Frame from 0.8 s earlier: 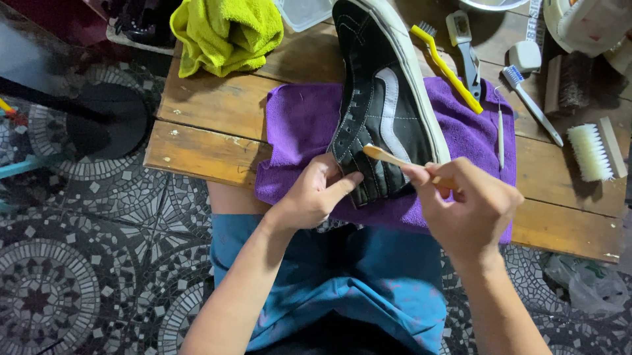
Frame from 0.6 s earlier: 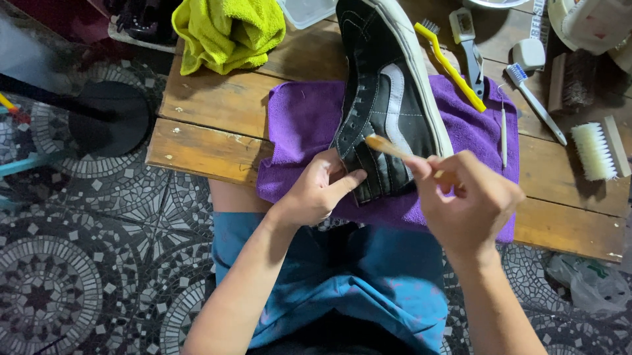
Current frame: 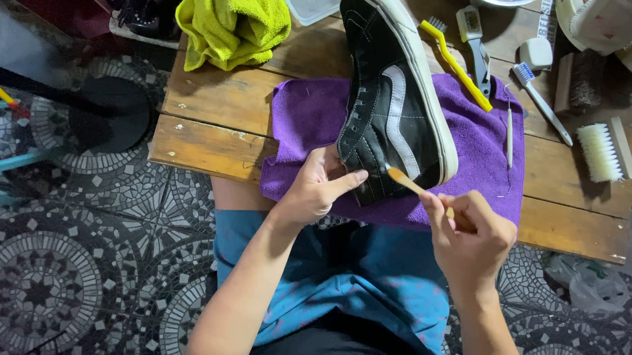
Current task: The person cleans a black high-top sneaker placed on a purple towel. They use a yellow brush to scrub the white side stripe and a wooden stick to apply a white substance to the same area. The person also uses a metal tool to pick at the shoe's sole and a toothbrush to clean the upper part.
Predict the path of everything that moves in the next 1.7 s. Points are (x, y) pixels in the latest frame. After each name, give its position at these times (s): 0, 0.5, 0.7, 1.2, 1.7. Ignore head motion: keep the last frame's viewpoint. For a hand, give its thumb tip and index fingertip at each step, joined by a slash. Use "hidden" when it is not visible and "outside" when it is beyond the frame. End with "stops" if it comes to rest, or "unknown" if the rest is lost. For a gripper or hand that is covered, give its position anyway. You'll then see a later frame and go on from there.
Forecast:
wooden toothbrush: (419, 191) (412, 175) (419, 199) (405, 177) (396, 179)
right hand: (425, 194)/(444, 216) (426, 175)/(430, 197) (433, 198)/(439, 219) (417, 177)/(426, 201) (404, 185)/(422, 199)

